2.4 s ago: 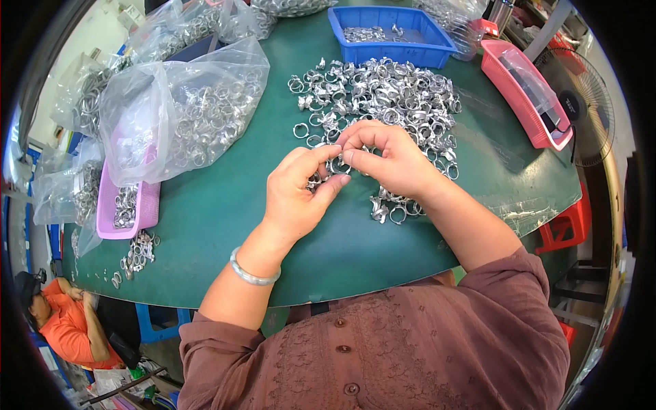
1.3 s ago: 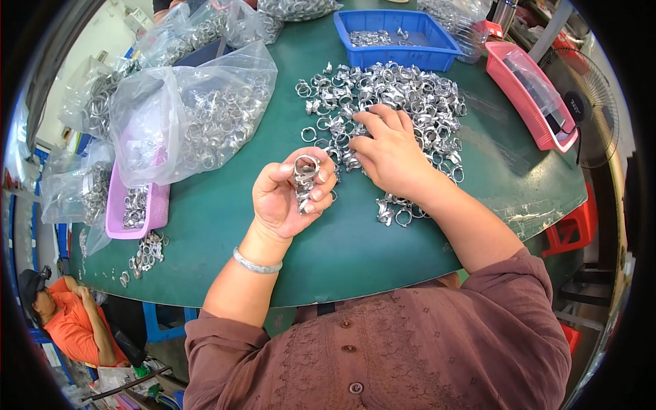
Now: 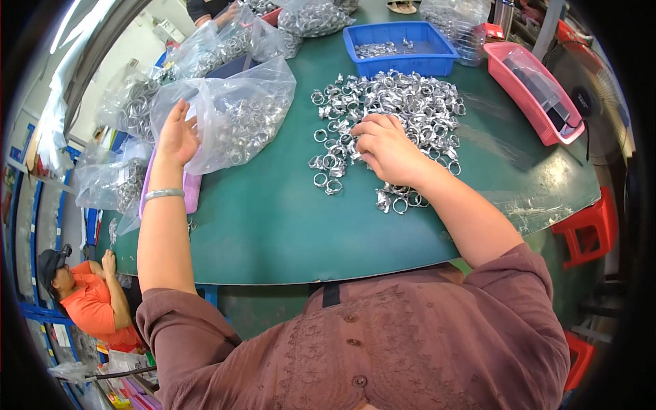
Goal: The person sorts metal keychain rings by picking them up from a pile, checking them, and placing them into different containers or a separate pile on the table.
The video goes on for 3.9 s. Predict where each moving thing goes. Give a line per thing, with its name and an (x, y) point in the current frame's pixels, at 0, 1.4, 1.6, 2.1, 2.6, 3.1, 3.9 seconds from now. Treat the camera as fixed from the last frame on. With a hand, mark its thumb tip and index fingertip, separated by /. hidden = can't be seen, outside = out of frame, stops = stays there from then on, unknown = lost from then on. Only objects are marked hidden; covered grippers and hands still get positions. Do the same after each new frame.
metal keychain ring: hidden (328, 147) (326, 146) (320, 152) (325, 175) (319, 173) (316, 178)
metal keychain ring: hidden hidden hidden (350, 153) (348, 148) (348, 155) (318, 140)
left hand: (177, 97)/(195, 101) (314, 144)/(330, 136) (308, 144)/(330, 139) (309, 145)/(320, 137) (332, 154)/(336, 145) (349, 169)/(342, 150) (306, 137)/(328, 149)
right hand: (367, 154)/(364, 151) (368, 180)/(360, 167) (370, 179)/(369, 175) (361, 161)/(357, 158) (359, 143)/(352, 133) (355, 163)/(347, 138) (361, 155)/(353, 134)

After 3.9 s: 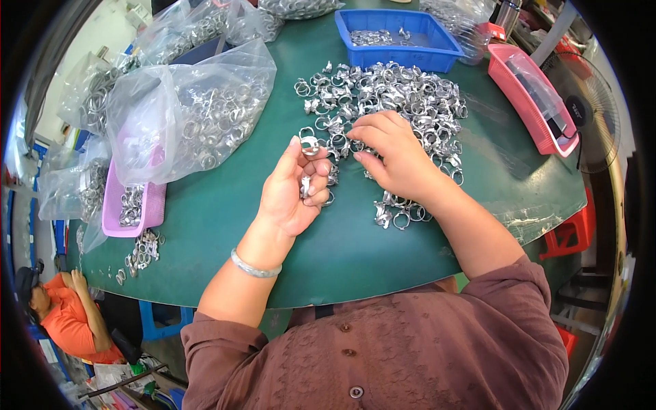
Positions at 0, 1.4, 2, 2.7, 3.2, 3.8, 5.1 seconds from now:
left hand: (294, 137)/(319, 152) (341, 174)/(337, 146) (350, 179)/(347, 153) (343, 170)/(335, 148) (346, 175)/(339, 150) (343, 174)/(333, 146) (338, 168)/(331, 146)
right hand: (359, 160)/(351, 136) (355, 155)/(359, 149) (356, 164)/(355, 158) (350, 173)/(340, 156) (349, 177)/(340, 163) (351, 170)/(341, 162) (353, 170)/(349, 159)

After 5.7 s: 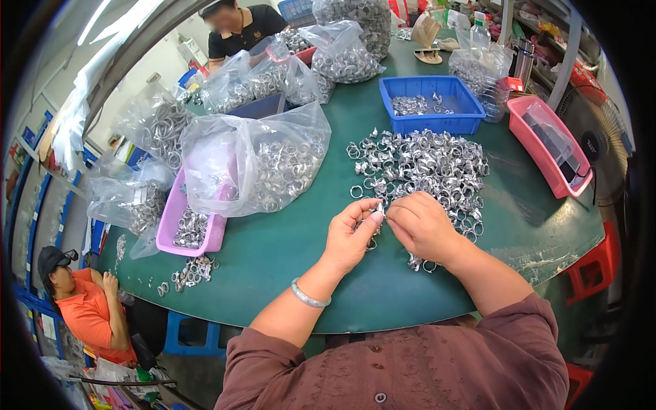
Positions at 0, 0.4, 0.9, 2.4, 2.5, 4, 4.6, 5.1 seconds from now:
large clear plastic bag of rings: (256, 160) (256, 160) (256, 160) (256, 160) (256, 160) (270, 141) (269, 159) (269, 159)
metal keychain ring: (380, 208) (381, 209) (381, 212) (371, 236) (371, 238) hidden hidden hidden
left hand: (380, 215)/(381, 201) (375, 212)/(383, 202) (375, 212)/(382, 202) (348, 230)/(386, 221) (348, 231)/(389, 222) (264, 97)/(252, 100) (363, 232)/(359, 198) (386, 256)/(389, 228)
right hand: (394, 223)/(393, 214) (395, 222)/(392, 214) (395, 224)/(393, 216) (388, 221)/(386, 215) (388, 220)/(386, 214) (382, 225)/(386, 221) (413, 211)/(404, 193) (428, 201)/(423, 186)

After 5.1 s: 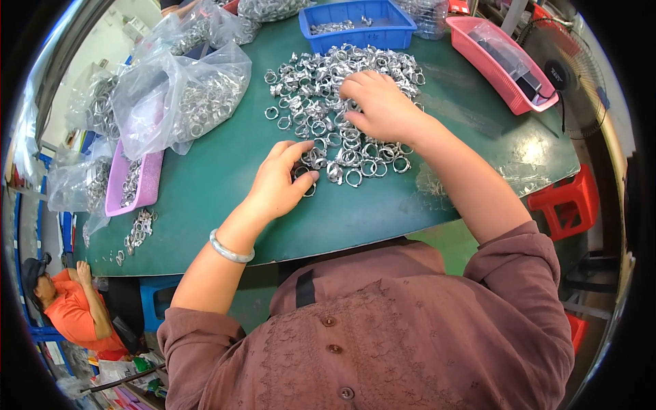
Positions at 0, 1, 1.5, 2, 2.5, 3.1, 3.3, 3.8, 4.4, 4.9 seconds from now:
metal keychain ring: hidden (326, 123) (321, 136) (328, 132) (310, 142) (298, 149) (294, 150) (277, 155) (276, 161) (287, 181)
left hand: (313, 175)/(312, 144) (333, 129)/(321, 111) (329, 148)/(309, 118) (329, 148)/(321, 122) (289, 139)/(319, 136) (287, 149)/(310, 138) (284, 153)/(308, 140) (268, 158)/(288, 145) (263, 160)/(285, 148) (278, 160)/(292, 157)
right hand: (354, 111)/(345, 96) (342, 132)/(332, 110) (342, 144)/(324, 111) (343, 143)/(329, 117) (347, 132)/(339, 115) (347, 131)/(339, 122) (346, 132)/(337, 124) (336, 150)/(331, 143) (332, 164)/(327, 157) (331, 150)/(326, 149)

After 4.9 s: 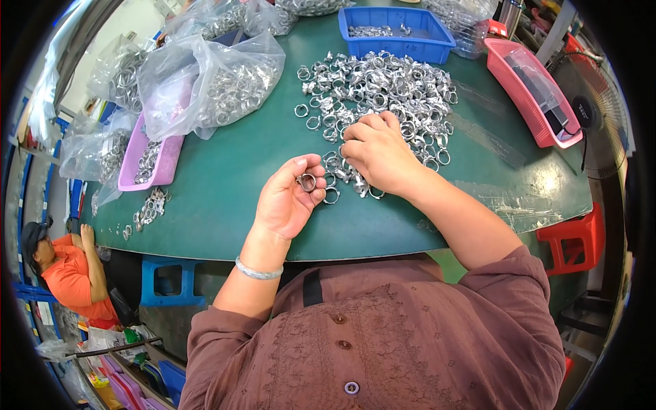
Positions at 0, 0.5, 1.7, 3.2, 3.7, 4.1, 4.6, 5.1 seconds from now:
metal keychain ring: hidden (342, 168) (329, 171) (325, 172) (307, 170) (295, 167) hidden hidden
metal keychain ring: hidden hidden hidden hidden hidden (360, 193) (352, 169) (350, 172)
handful of metal keychain rings: hidden hidden hidden hidden (308, 198) (302, 197) (325, 200) (327, 191)
left hand: (300, 161)/(314, 159) (342, 176)/(343, 156) (332, 183)/(327, 157) (323, 182)/(325, 162) (297, 175)/(316, 162) (280, 166)/(311, 159) (318, 177)/(330, 166) (355, 182)/(348, 168)
right hand: (354, 157)/(349, 155) (350, 163)/(345, 154) (366, 157)/(356, 152) (364, 160)/(355, 150) (367, 200)/(361, 184) (368, 193)/(364, 186) (360, 168)/(356, 158) (362, 171)/(343, 143)

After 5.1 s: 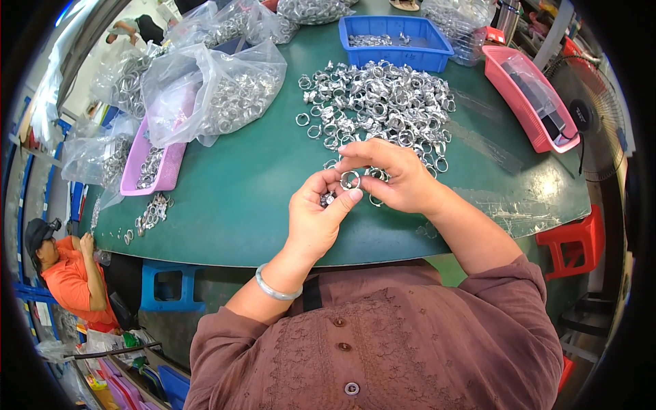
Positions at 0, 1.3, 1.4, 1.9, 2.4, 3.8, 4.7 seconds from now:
metal keychain ring: hidden (350, 184) (345, 176) (336, 172) (329, 173) hidden hidden
handful of metal keychain rings: (328, 199) (307, 212) (311, 212) (327, 215) (324, 208) (290, 203) (306, 193)
left hand: (356, 190)/(348, 176) (296, 179)/(312, 184) (306, 181)/(320, 175) (326, 176)/(340, 175) (307, 173)/(340, 173) (277, 176)/(291, 180) (337, 186)/(327, 167)
right hand: (363, 180)/(343, 153) (357, 186)/(354, 183) (357, 183)/(353, 178) (352, 182)/(348, 175) (357, 178)/(359, 161) (350, 178)/(345, 176) (353, 178)/(347, 171)

